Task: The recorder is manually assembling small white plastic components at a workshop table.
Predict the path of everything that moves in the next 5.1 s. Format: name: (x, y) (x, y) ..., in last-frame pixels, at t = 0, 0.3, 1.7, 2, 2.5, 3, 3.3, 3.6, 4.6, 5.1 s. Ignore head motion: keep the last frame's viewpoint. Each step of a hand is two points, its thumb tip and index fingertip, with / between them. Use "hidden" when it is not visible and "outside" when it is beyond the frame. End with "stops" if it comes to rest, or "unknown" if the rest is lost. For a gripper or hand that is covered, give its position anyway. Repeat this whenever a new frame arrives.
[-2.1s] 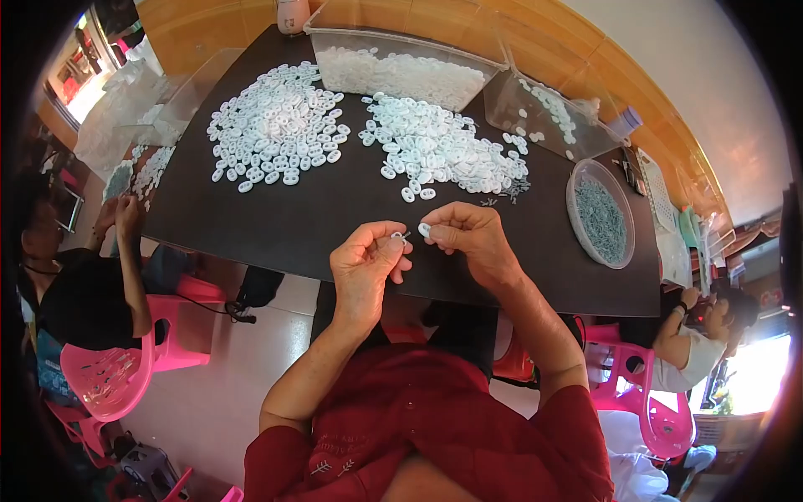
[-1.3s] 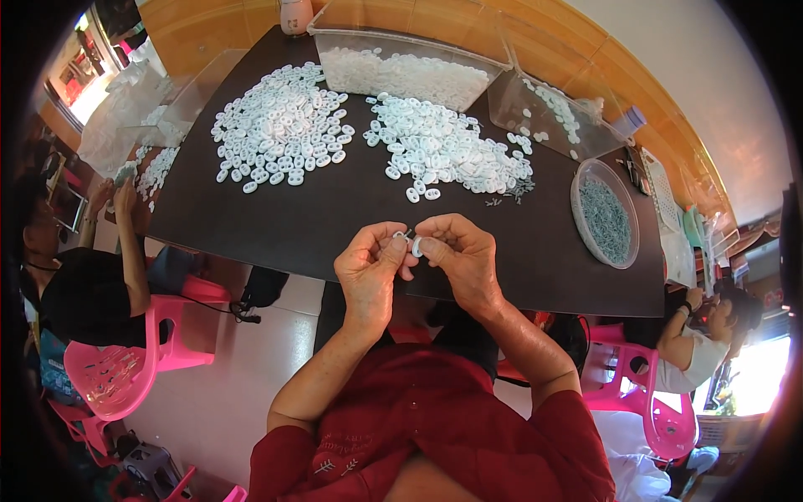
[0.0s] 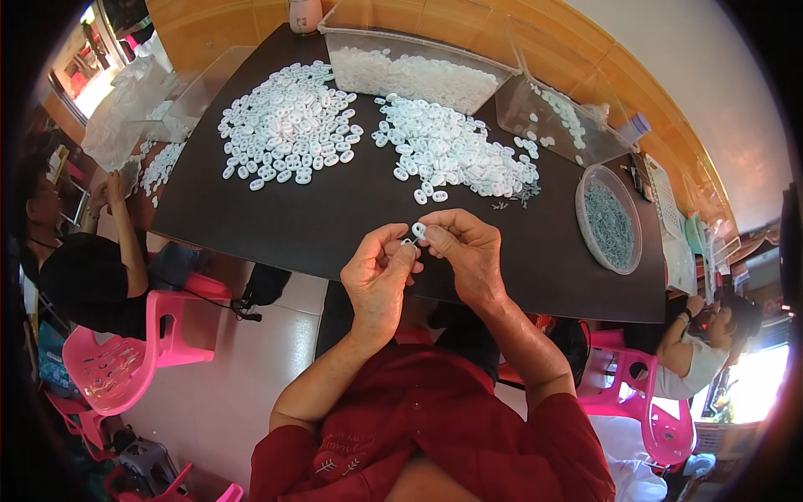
small white plastic insert: (408, 243) hidden (414, 248) (414, 248) (415, 250) (417, 252) (416, 250) (418, 250) (421, 260) (418, 261)
white oval two-hole shell: (419, 231) (417, 231) (414, 238) (414, 238) (415, 241) (417, 244) (415, 243) (418, 243) (421, 255) (418, 256)
right hand: (430, 230)/(424, 221) (428, 230)/(422, 221) (418, 259)/(418, 231) (418, 259)/(417, 231) (421, 258)/(419, 231) (423, 256)/(422, 233) (419, 260)/(424, 234) (423, 257)/(426, 233) (421, 259)/(429, 243) (413, 260)/(426, 244)

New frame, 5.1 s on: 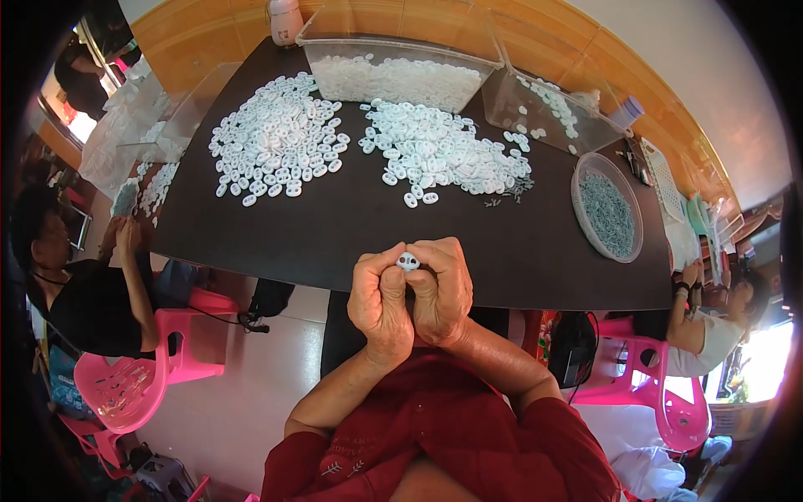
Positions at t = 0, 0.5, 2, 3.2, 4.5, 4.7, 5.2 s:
left hand: (397, 269)/(400, 251) (394, 274)/(397, 260) (373, 204)/(380, 183) (384, 178)/(379, 170) (434, 241)/(431, 225) (431, 239)/(430, 233) (427, 244)/(428, 246)
right hand: (404, 265)/(415, 249) (405, 272)/(410, 259) (517, 146)/(512, 139) (501, 226)/(501, 220) (441, 241)/(437, 237) (437, 245)/(433, 244) (497, 214)/(495, 207)

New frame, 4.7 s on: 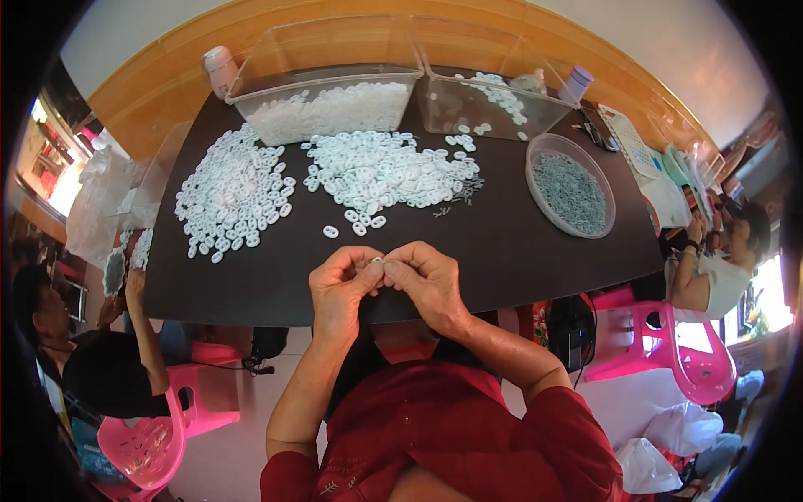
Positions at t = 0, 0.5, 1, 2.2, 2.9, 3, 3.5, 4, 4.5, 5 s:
small metal spring: hidden hidden hidden hidden hidden hidden hidden (422, 222) (407, 237) (399, 248)
right hand: (390, 266)/(387, 266) (453, 220)/(449, 214) (445, 216)/(444, 214) (433, 222)/(434, 219) (436, 215)/(435, 208) (439, 215)/(436, 209) (431, 215)/(436, 214) (430, 218)/(428, 210) (413, 235)/(414, 222) (406, 248)/(408, 234)

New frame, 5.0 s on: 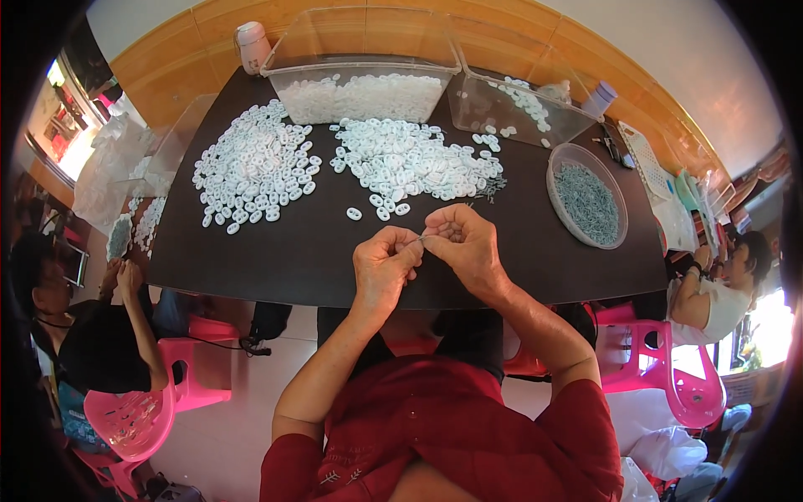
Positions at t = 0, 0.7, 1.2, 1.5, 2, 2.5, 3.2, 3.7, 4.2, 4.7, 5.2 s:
small white plastic insert: (413, 243) (409, 243) (406, 243) (404, 250) (410, 246) (400, 253) (390, 259) (393, 261) stops
small metal spring: (420, 237) (418, 233) (413, 234) (413, 238) (412, 244) (409, 247) (400, 257) (402, 260) (399, 260) stops
left hand: (421, 241)/(420, 243) (416, 241)/(414, 237) (404, 229)/(406, 234) (402, 234)/(404, 239) (413, 245)/(413, 250) (404, 257)/(403, 244) (393, 258)/(395, 256) (397, 261)/(399, 259) (397, 263)/(398, 259) (392, 267)/(395, 262) (392, 267)/(392, 263)
right hand: (428, 238)/(431, 224) (428, 238)/(427, 222) (427, 233)/(420, 220) (434, 211)/(431, 203) (420, 248)/(420, 242) (419, 249)/(417, 251) (409, 257)/(408, 254) (410, 260)/(411, 259) (407, 263)/(405, 261) (402, 263)/(402, 259) (400, 265)/(401, 264)

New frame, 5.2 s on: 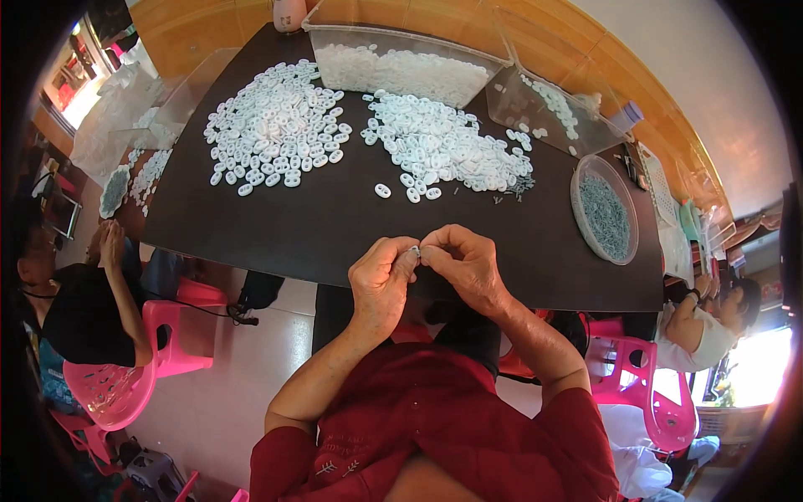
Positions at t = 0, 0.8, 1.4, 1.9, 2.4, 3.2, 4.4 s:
white oval two-hole shell: (433, 193) (433, 193) (433, 193) (436, 197) (431, 197) (421, 232) (404, 243)
left hand: (416, 252)/(418, 248) (415, 251)/(417, 245) (409, 248)/(412, 239) (408, 246)/(412, 236) (408, 246)/(412, 236) (408, 254)/(409, 235) (402, 252)/(401, 231)
right hand: (426, 251)/(425, 251) (424, 246)/(424, 250) (445, 215)/(440, 205) (444, 201)/(442, 193) (435, 200)/(441, 196) (431, 232)/(424, 224) (417, 241)/(410, 237)

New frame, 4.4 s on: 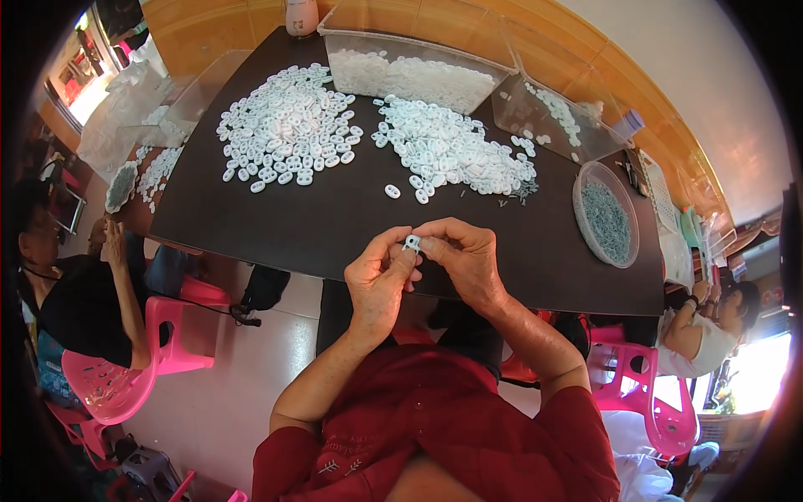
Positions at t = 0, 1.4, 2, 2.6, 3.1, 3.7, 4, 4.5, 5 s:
small white plastic insert: (409, 250) (418, 250) (454, 268) (467, 267) (465, 261) (445, 266) (429, 272) (412, 278) (409, 283)
white oval two-hole shell: (413, 242) (420, 241) (456, 258) (470, 261) (467, 255) (446, 260) (430, 266) (412, 272) (409, 277)
left hand: (411, 250)/(410, 230) (410, 248)/(413, 230) (449, 267)/(446, 242) (462, 271)/(459, 244) (460, 267)/(455, 244) (442, 273)/(436, 246) (425, 278)/(420, 254) (409, 283)/(403, 258) (408, 289)/(402, 265)
right hand: (425, 240)/(418, 236) (423, 259)/(425, 235) (454, 278)/(458, 247) (469, 270)/(477, 247) (465, 267)/(474, 241) (447, 272)/(451, 248) (431, 272)/(439, 256) (413, 279)/(421, 260) (412, 284)/(418, 267)

